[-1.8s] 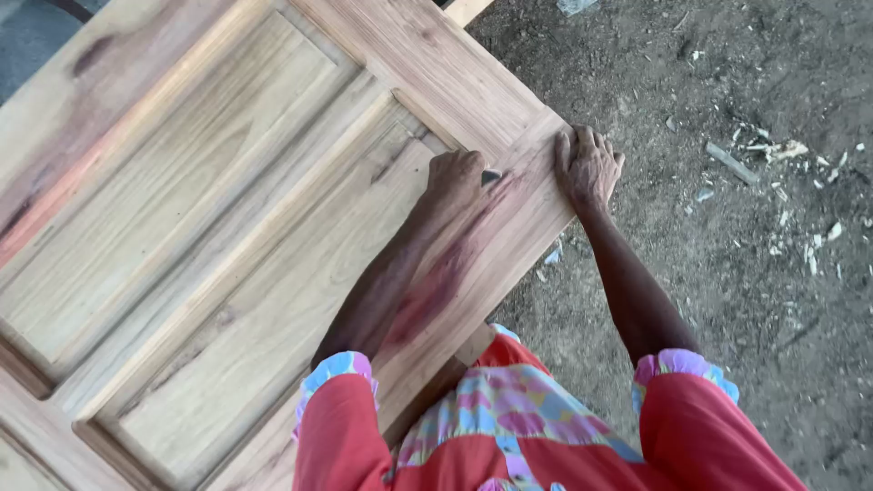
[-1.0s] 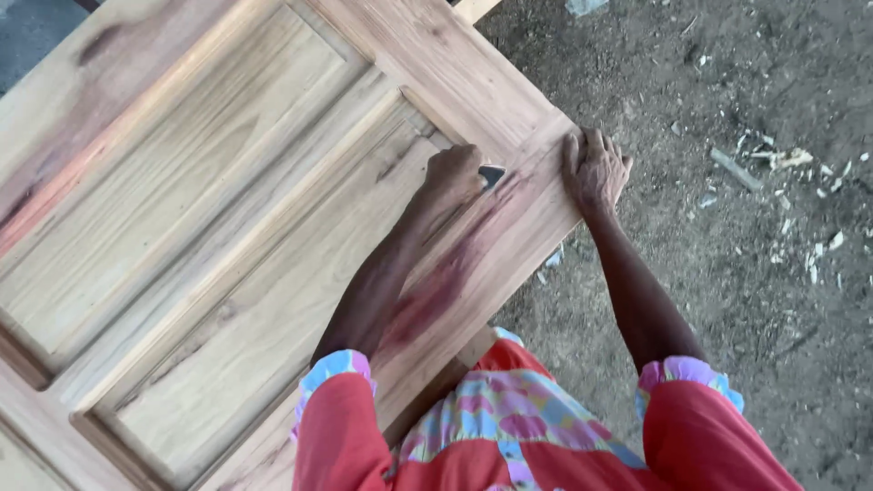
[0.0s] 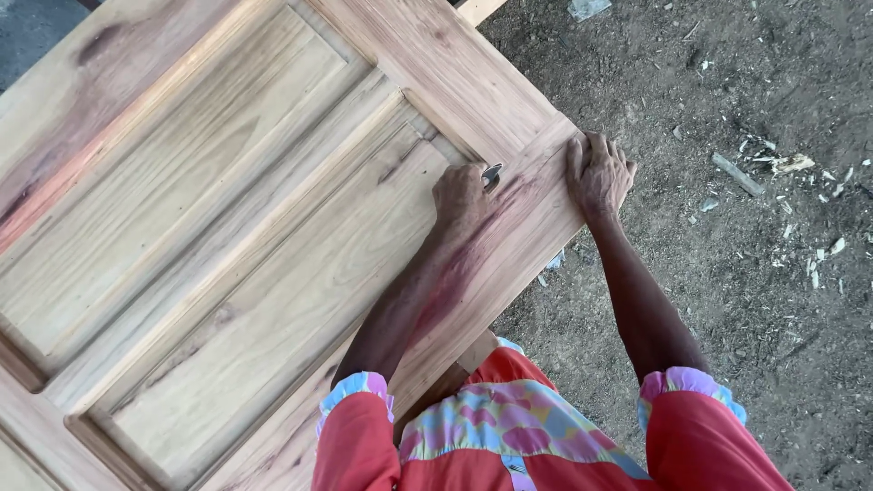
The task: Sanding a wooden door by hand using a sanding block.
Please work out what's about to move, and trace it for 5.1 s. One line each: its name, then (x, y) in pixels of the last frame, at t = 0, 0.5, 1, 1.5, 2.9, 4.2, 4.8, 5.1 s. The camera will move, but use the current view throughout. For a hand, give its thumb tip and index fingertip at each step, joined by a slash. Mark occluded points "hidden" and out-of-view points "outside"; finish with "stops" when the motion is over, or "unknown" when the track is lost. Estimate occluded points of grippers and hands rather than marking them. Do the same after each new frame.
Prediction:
small dark sanding block: (490, 176) (493, 177) (485, 162) (493, 174) (502, 172) (497, 163) (495, 170) (498, 194)
left hand: (483, 187)/(484, 173) (487, 186)/(487, 169) (481, 169)/(478, 158) (488, 184)/(484, 168) (496, 185)/(491, 175) (517, 176)/(509, 152) (507, 193)/(499, 155) (493, 201)/(503, 178)

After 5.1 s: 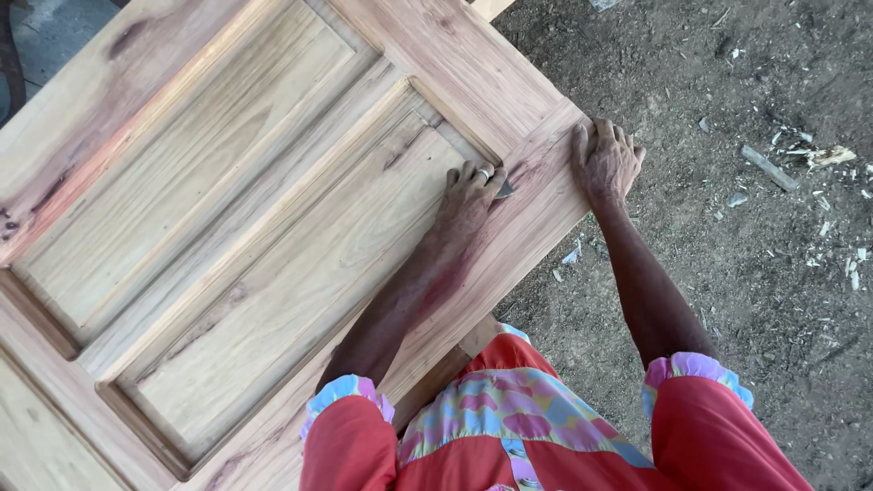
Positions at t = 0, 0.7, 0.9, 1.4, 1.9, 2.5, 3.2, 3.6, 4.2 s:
small dark sanding block: (496, 185) (465, 226) (472, 197) (422, 227) (236, 428) (399, 256) (249, 411) (471, 254) outside
left hand: (491, 193)/(501, 170) (476, 239)/(480, 236) (480, 204)/(465, 175) (455, 228)/(416, 202) (238, 417)/(205, 419) (431, 245)/(394, 225) (266, 381)/(219, 393) (531, 266)/(491, 229) outside
right hand: (579, 126)/(596, 120) (576, 121)/(589, 122) (566, 120)/(580, 116) (545, 102)/(563, 103) (567, 107)/(585, 96) (566, 85)/(580, 86) (568, 89)/(581, 86) (564, 85)/(580, 78) (567, 80)/(581, 80)

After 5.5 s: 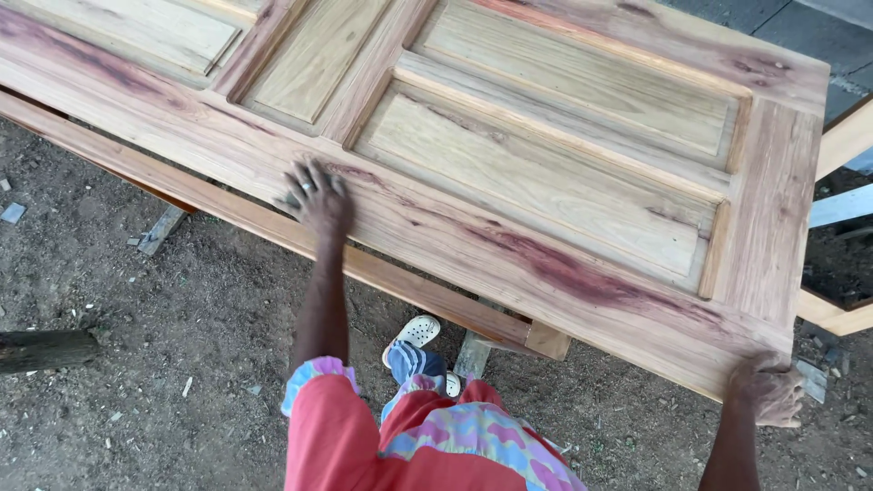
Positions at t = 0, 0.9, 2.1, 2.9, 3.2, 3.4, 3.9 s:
small dark sanding block: (314, 190) (450, 231) (479, 269) (545, 263) (596, 289) (477, 218) (426, 196)
left hand: (338, 173)/(310, 157) (470, 244)/(481, 224) (502, 315)/(508, 266) (591, 296)/(577, 254) (614, 332)/(632, 299) (505, 241)/(503, 215) (458, 198)/(436, 171)

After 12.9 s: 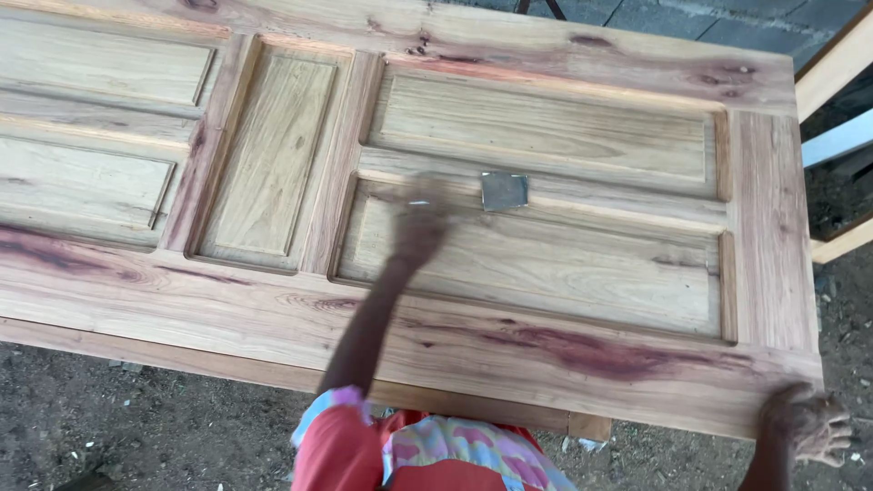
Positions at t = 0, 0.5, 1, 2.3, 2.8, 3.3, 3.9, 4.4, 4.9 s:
small dark sanding block: (503, 191) (495, 192) (644, 214) (669, 195) (547, 187) (523, 187) (630, 202) (438, 181) (667, 201)
left hand: (457, 224)/(433, 182) (302, 310)/(257, 298) (289, 311)/(250, 302) (284, 306)/(249, 296) (290, 308)/(255, 300) (292, 309)/(258, 299) (291, 309)/(257, 301) (292, 309)/(258, 300) (289, 301)/(255, 292)
right hand: (812, 386)/(842, 408) (469, 220)/(481, 177) (617, 228)/(645, 192) (623, 223)/(642, 187) (518, 190)/(550, 162) (505, 218)/(517, 176) (598, 192)/(644, 182) (429, 211)/(432, 168) (628, 211)/(659, 183)

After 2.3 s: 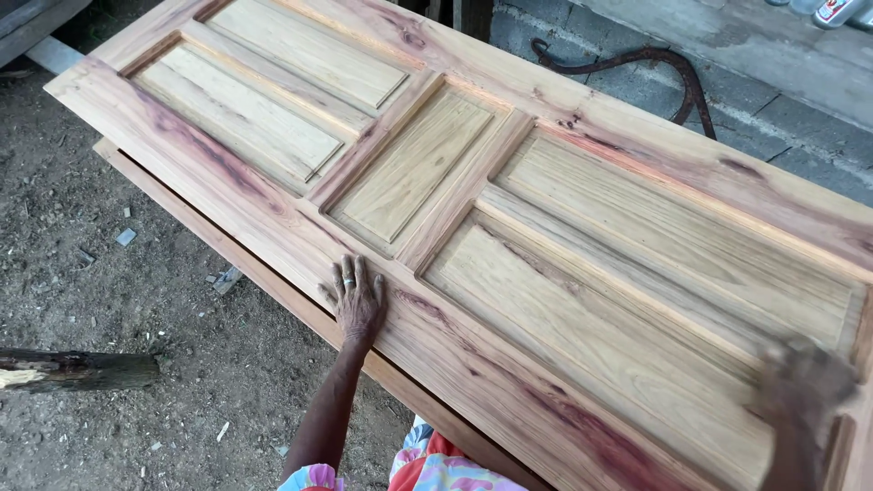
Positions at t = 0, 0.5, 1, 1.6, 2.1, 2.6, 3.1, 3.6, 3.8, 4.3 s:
small dark sanding block: (798, 359) (661, 289) (637, 279) (747, 345) (557, 237) (796, 361) (537, 276) (626, 316) (714, 369) (710, 370)
right hand: (730, 363)/(767, 337) (630, 278)/(674, 268) (605, 299)/(634, 266) (715, 318)/(772, 333) (536, 260)/(555, 225) (743, 351)/(791, 340) (506, 293)/(535, 262) (611, 334)/(626, 304) (692, 373)/(716, 351) (696, 367)/(724, 367)

